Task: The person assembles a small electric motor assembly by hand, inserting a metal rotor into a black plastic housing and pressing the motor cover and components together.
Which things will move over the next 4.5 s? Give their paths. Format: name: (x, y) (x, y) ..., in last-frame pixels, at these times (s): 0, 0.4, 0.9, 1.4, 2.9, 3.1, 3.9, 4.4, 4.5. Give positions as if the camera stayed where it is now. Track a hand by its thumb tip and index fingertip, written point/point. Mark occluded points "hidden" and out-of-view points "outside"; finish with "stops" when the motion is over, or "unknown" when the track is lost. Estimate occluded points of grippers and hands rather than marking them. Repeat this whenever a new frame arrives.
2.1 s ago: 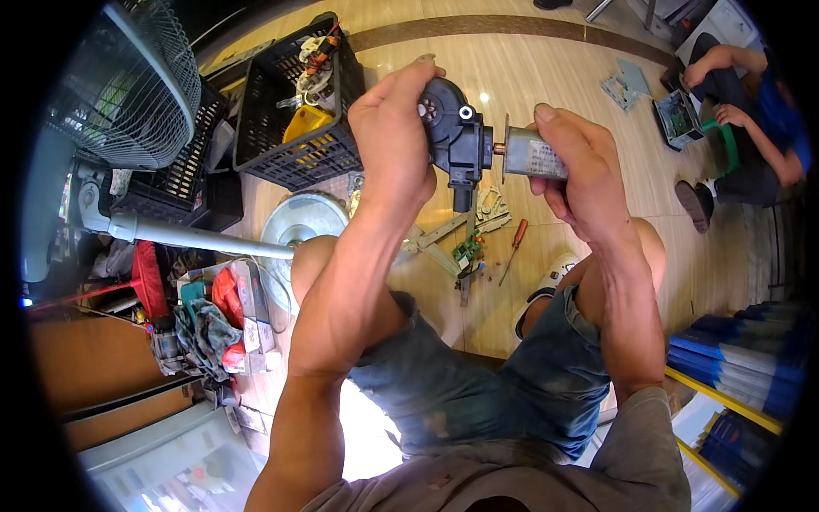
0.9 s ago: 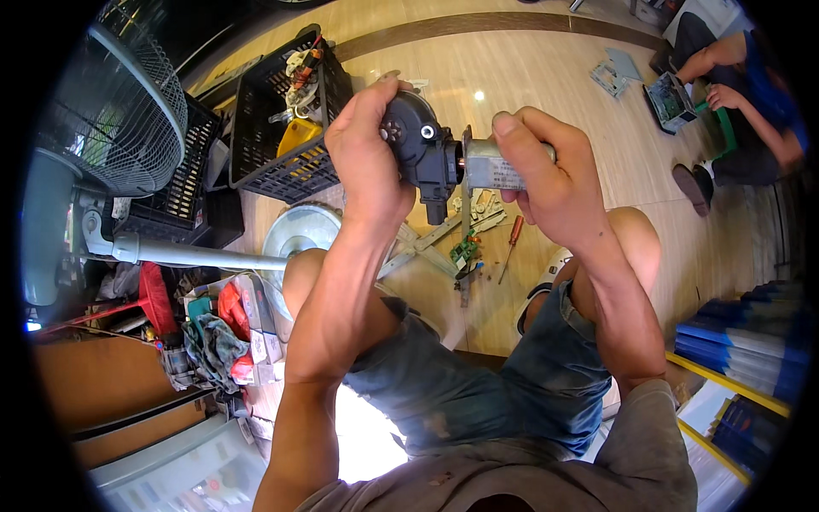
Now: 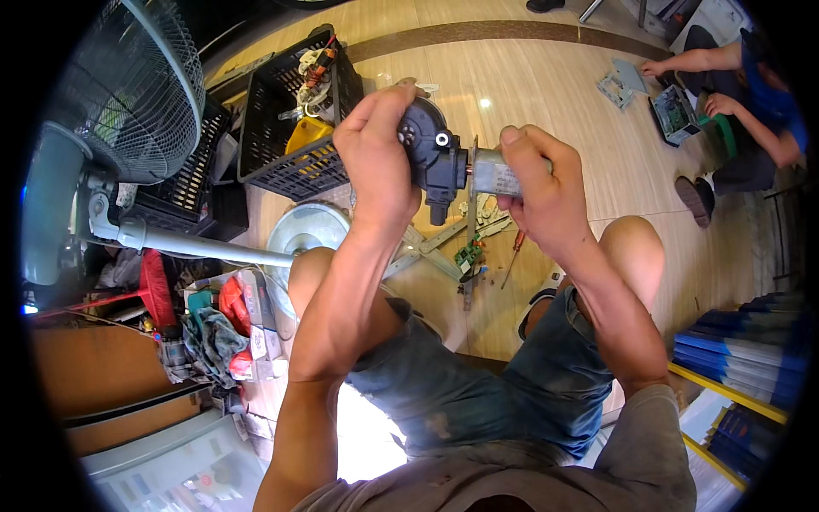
silver metal motor can: (503, 173) (501, 174) (502, 180) (505, 178) (494, 189) (497, 190) (495, 185) stops
left hand: (403, 88)/(417, 90) (414, 90)/(427, 94) (420, 92)/(432, 98) (423, 93)/(434, 94) (416, 97)/(427, 102) stops
right hand: (506, 133)/(502, 175) (504, 132)/(501, 173) (497, 140)/(494, 185) (496, 145)/(496, 181) (495, 153)/(491, 194) (497, 157)/(496, 194) (499, 147)/(493, 188) (495, 149)/(500, 181) (493, 147)/(499, 179)

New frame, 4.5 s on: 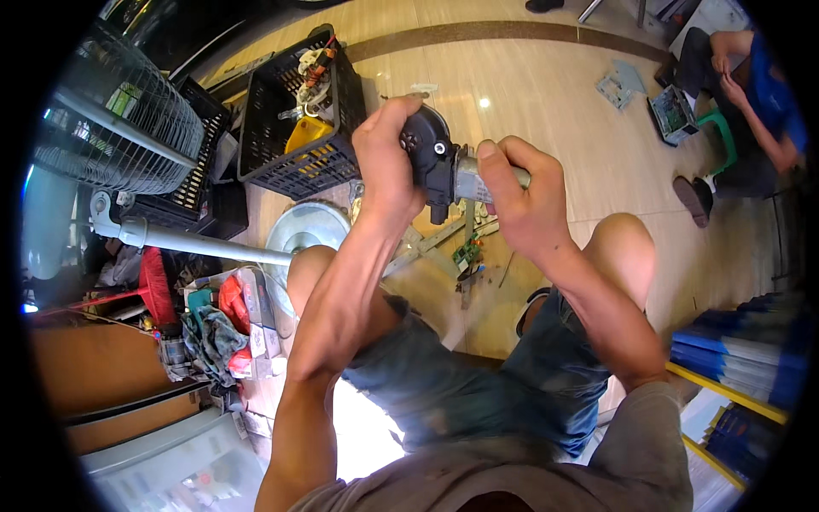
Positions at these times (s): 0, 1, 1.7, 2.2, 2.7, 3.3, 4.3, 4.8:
black plastic gear housing: (430, 155) (427, 127) (415, 113) (417, 125) (416, 128) (414, 126) (432, 123) (440, 126)
silver metal motor can: (486, 179) (486, 149) (455, 183) (481, 212) (520, 178) (501, 167) (496, 162) (501, 141)
left hand: (411, 95)/(426, 105) (390, 84)/(425, 107) (393, 93)/(422, 102) (372, 84)/(409, 104) (330, 83)/(392, 90) (344, 88)/(398, 90) (390, 90)/(436, 98) (391, 88)/(449, 92)
right hand: (488, 146)/(494, 177) (455, 159)/(477, 141) (421, 187)/(455, 130) (425, 192)/(460, 139) (451, 195)/(472, 132) (431, 190)/(466, 129) (461, 180)/(489, 118) (475, 176)/(497, 107)

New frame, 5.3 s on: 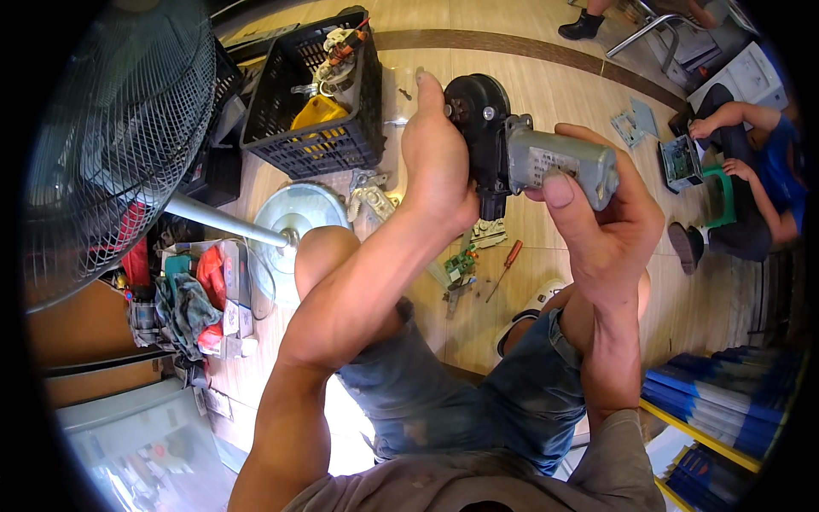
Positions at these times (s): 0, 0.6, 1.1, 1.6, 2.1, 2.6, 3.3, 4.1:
black plastic gear housing: (480, 131) (480, 131) (475, 165) (473, 135) (476, 137) (467, 142) (472, 138) (467, 143)
silver metal motor can: (561, 165) (555, 122) (549, 110) (555, 130) (555, 159) (532, 164) (536, 163) (525, 173)
left hand: (420, 74)/(484, 94) (451, 83)/(493, 100) (473, 94)/(499, 108) (455, 85)/(494, 101) (448, 81)/(485, 97) (450, 92)/(480, 110) (439, 73)/(471, 92) (440, 84)/(472, 102)
right hand: (536, 186)/(556, 132) (534, 122)/(545, 116) (512, 110)/(544, 120) (527, 133)/(546, 135) (536, 164)/(548, 135) (531, 189)/(538, 136) (524, 183)/(540, 139) (507, 193)/(520, 144)

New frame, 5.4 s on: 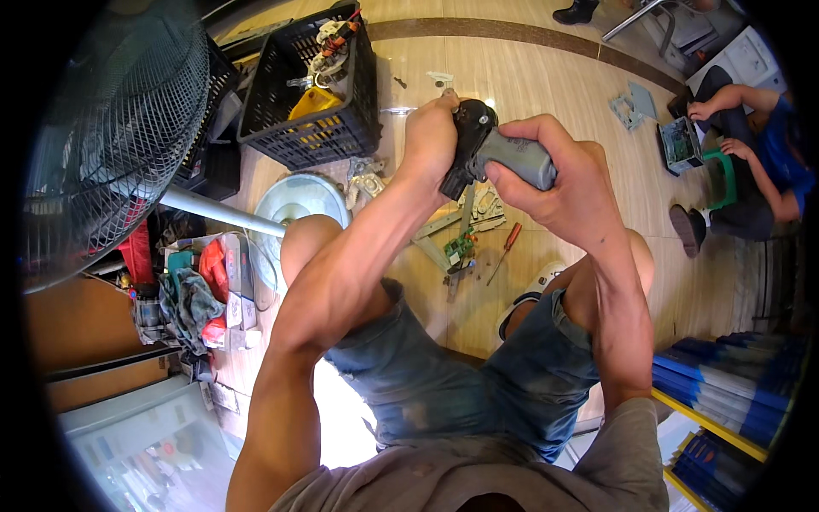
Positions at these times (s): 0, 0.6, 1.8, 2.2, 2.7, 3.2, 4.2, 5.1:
black plastic gear housing: (468, 138) (477, 114) (445, 109) (447, 113) (449, 109) (479, 131) (499, 143) (500, 163)
silver metal motor can: (514, 159) (551, 128) (501, 174) (508, 185) (512, 167) (537, 129) (563, 120) (552, 163)
left hand: (452, 95)/(479, 107) (435, 58)/(502, 94) (419, 69)/(462, 122) (423, 72)/(460, 126) (429, 76)/(464, 123) (449, 80)/(494, 104) (463, 59)/(521, 114) (499, 106)/(484, 145)
right hand: (494, 172)/(509, 134) (548, 96)/(540, 129) (463, 163)/(497, 116) (463, 160)/(496, 114) (464, 153)/(491, 107) (490, 121)/(496, 94) (641, 103)/(526, 59) (616, 79)/(532, 96)

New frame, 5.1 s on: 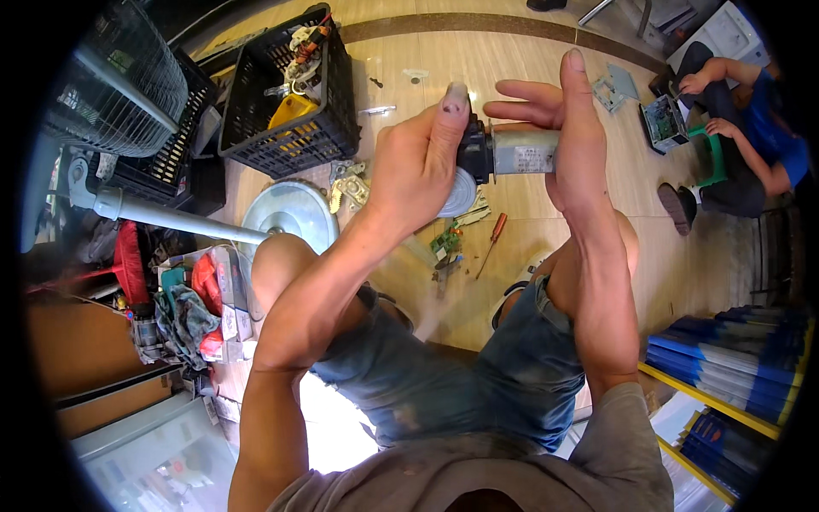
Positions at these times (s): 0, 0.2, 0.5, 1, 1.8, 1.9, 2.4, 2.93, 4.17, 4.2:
black plastic gear housing: (470, 156) (470, 157) (479, 161) (479, 155) (456, 190) (459, 190) (458, 182) (460, 186) (449, 168) (451, 167)
silver metal motor can: (525, 151) (525, 157) (531, 162) (525, 158) (488, 192) (489, 192) (486, 185) (487, 190) (485, 173) (486, 173)
left hand: (462, 98)/(453, 139) (459, 100)/(451, 143) (472, 103)/(460, 145) (469, 96)/(456, 143) (458, 131)/(441, 180) (459, 130)/(443, 177) (458, 123)/(441, 170) (465, 131)/(443, 175) (458, 103)/(433, 151) (457, 103)/(433, 150)
right hand: (584, 59)/(500, 85) (576, 63)/(516, 124) (578, 66)/(533, 141) (521, 99)/(516, 135) (500, 192)/(502, 180) (500, 190)/(500, 178) (497, 186)/(499, 174) (497, 189)/(499, 176) (496, 175)/(501, 164) (497, 173)/(501, 163)

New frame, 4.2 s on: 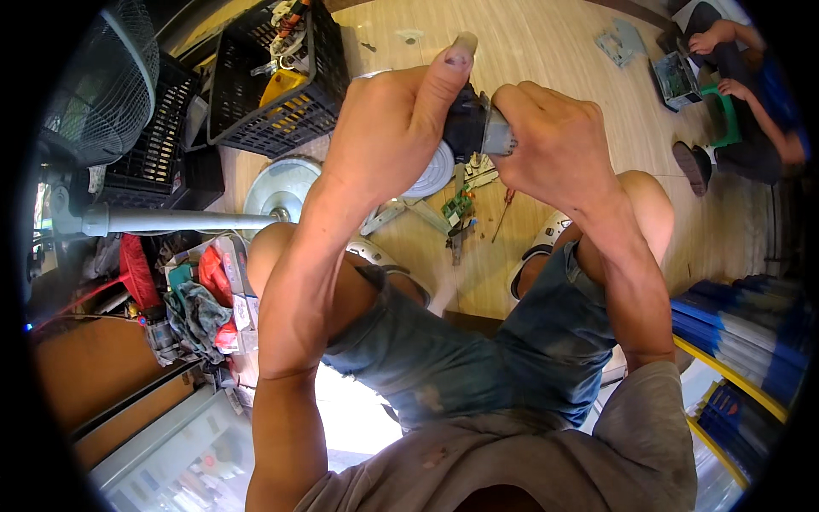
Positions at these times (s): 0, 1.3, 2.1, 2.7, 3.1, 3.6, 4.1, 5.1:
black plastic gear housing: (462, 129) (453, 121) (424, 78) (414, 85) (426, 100) (434, 99) (428, 102) (432, 109)
silver metal motor can: (500, 133) (485, 142) (486, 110) (467, 126) (469, 139) stops
left hand: (464, 55)/(439, 111) (444, 63)/(418, 123) (388, 22)/(424, 45) (386, 28)/(408, 61) (405, 51)/(424, 78) (405, 49)/(420, 71) (395, 52)/(412, 78) (398, 59)/(410, 83)
right hand: (512, 133)/(518, 122) (490, 159)/(498, 134) (481, 133)/(492, 102) (446, 144)/(476, 145) (461, 152)/(484, 148) (458, 153)/(477, 145) (450, 153)/(469, 145) (446, 157)/(462, 143)

